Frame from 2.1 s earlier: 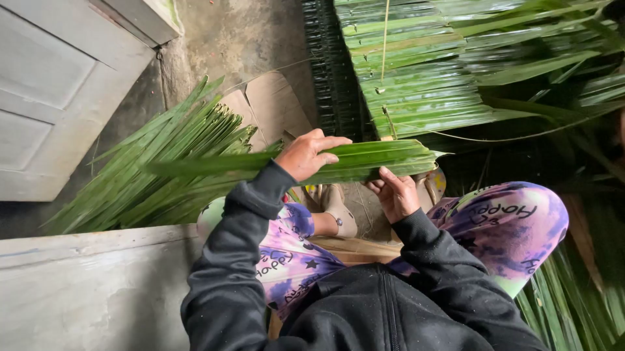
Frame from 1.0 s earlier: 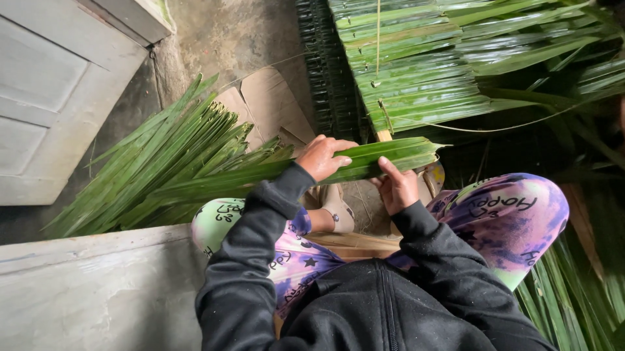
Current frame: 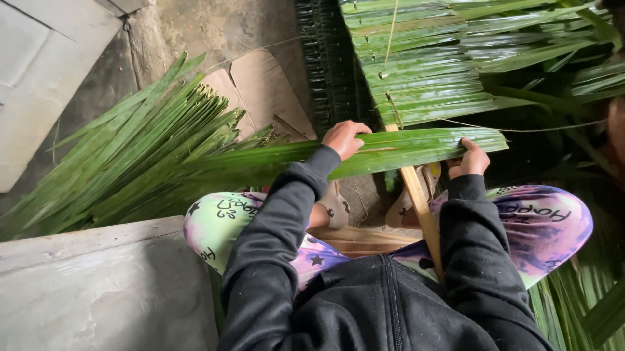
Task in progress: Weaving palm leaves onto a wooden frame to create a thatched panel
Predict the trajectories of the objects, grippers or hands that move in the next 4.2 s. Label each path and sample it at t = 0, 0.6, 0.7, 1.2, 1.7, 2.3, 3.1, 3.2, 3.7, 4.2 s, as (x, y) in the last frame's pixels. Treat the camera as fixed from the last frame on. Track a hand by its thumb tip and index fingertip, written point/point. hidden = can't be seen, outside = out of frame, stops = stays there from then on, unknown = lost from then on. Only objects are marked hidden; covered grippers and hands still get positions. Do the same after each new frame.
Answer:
long green palm leaf: (371, 153) (374, 153) (379, 153) (383, 151) (385, 145) (386, 147) (391, 145) stops
left hand: (361, 142)/(370, 131) (367, 148)/(373, 135) (365, 149)/(373, 135) (375, 146)/(384, 131) (370, 144)/(379, 130) (373, 147)/(382, 133) (379, 141)/(380, 130) (375, 139)/(376, 127) (377, 146)/(379, 135) (379, 147)/(380, 138)
right hand: (463, 137)/(467, 144) (463, 137)/(465, 145) (461, 134)/(457, 146) (406, 172)/(402, 168) (398, 165)/(400, 160) (408, 134)/(406, 145) (410, 138)/(414, 142) (411, 139)/(413, 143) (419, 138)/(417, 143) (410, 144)/(417, 150)

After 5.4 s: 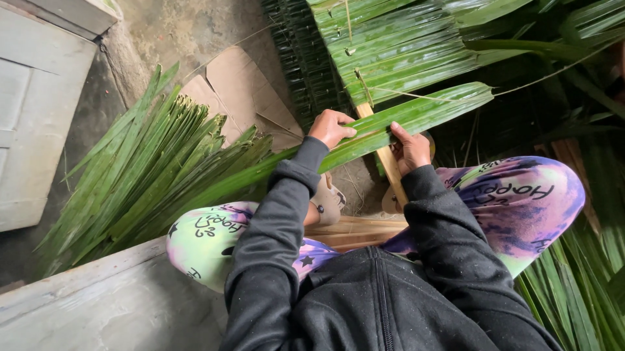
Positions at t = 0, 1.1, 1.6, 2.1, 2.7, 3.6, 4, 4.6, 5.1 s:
left hand: (354, 131)/(355, 122) (355, 118)/(352, 111) (354, 119)/(353, 112) (351, 122)/(351, 112) (351, 123)/(343, 110) (367, 117)/(350, 131) (366, 119)/(352, 135) (358, 115)/(344, 118) (359, 114)/(349, 116)
right hand: (390, 123)/(398, 128) (402, 107)/(413, 114) (388, 108)/(397, 116) (381, 108)/(389, 115) (381, 110)/(389, 118) stops

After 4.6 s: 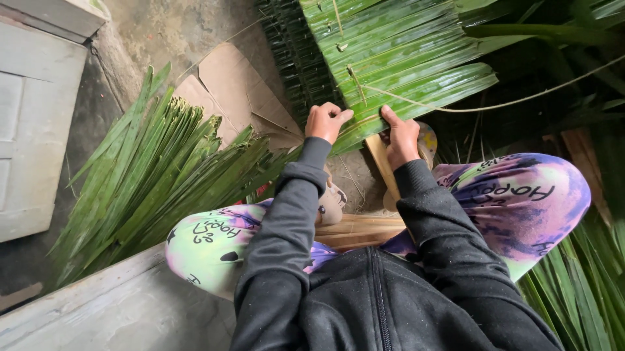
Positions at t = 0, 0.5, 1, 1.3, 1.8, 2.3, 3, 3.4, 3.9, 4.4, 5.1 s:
long green palm leaf: (365, 121) (365, 121) (364, 121) (365, 120) (367, 119) (369, 118) (371, 118) (377, 114) (421, 92) (435, 89) (440, 94)
left hand: (354, 113)/(340, 115) (354, 111)/(345, 112) (353, 113)/(344, 112) (354, 112)/(342, 109) (355, 111)/(338, 119) (365, 115)/(343, 126) (361, 111)/(351, 117) (378, 104)/(366, 107) (383, 98)/(373, 96) (384, 98)/(374, 99) (369, 97)/(371, 103)
right hand: (382, 107)/(389, 116) (380, 106)/(388, 115) (380, 106)/(388, 115) (380, 106)/(388, 115) (379, 106)/(387, 114) (376, 105)/(384, 115) (377, 103)/(386, 113) (378, 107)/(388, 118) (425, 71)/(443, 73) (433, 60)/(444, 71) (439, 78)/(453, 96)

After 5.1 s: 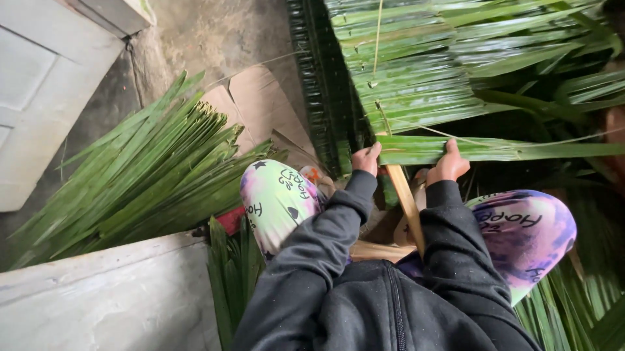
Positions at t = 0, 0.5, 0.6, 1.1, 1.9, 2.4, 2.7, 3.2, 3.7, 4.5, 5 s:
long green palm leaf: (444, 149) (439, 145) (435, 142) (431, 138) (431, 143) (429, 140) (429, 141) (432, 143) (435, 142) (429, 143) (431, 146)
thin stitching strip: (513, 147) (513, 147) (513, 147) (513, 147) (513, 147) (513, 147) (513, 147) (513, 147) (513, 147) (377, 131) (470, 201)
left hand: (380, 141)/(380, 147) (370, 139)/(371, 144) (368, 140)/(368, 144) (371, 137)/(368, 139) (379, 136)/(374, 135) (376, 136)/(372, 135) (375, 138)/(370, 136) (364, 123)/(328, 88) (401, 121)/(383, 93) (388, 123)/(389, 122) (370, 95)/(363, 82)
right hand: (447, 135)/(456, 153) (437, 132)/(440, 153) (441, 130)/(443, 145) (435, 118)/(439, 129) (436, 120)/(441, 132) (389, 123)/(396, 135) (383, 127)/(393, 137) (396, 135)/(401, 134) (396, 134)/(400, 135) (391, 131)/(399, 139) (392, 138)/(398, 138)

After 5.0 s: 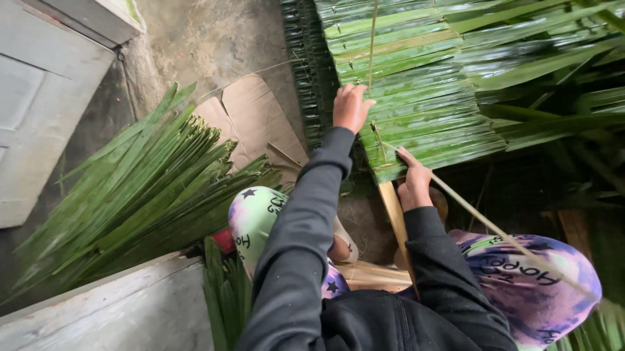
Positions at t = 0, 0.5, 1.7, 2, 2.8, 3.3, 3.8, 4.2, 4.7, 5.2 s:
thin stitching strip: (478, 214) (475, 203) (329, 72) (305, 87) (469, 240) (471, 233) (478, 217) (471, 228) (477, 205) (476, 201)
left hand: (374, 103)/(366, 89) (373, 85)/(371, 87) (372, 129)/(371, 128) (380, 149)/(377, 145) (381, 151)/(380, 151) (382, 150)/(380, 149) (389, 152)/(385, 148) (382, 152)/(379, 153) (362, 157)/(372, 152) (364, 195)/(363, 185)

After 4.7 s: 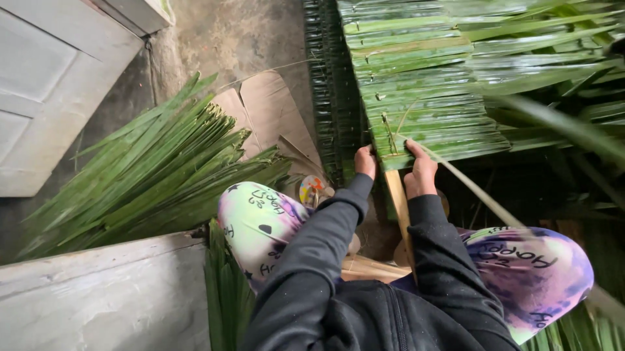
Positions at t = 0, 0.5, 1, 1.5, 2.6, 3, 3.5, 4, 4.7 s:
thin stitching strip: (483, 198) (484, 190) (490, 186) (499, 195) (494, 201) (493, 210) (522, 141) (317, 93) (342, 95)
left hand: (373, 151)/(383, 147) (372, 186)/(372, 177) (376, 168)/(380, 163) (383, 161)/(387, 155) (371, 155)/(373, 146) (403, 145)/(401, 144) (493, 158)/(497, 181) (324, 99)/(351, 83) (304, 24)/(336, 43)

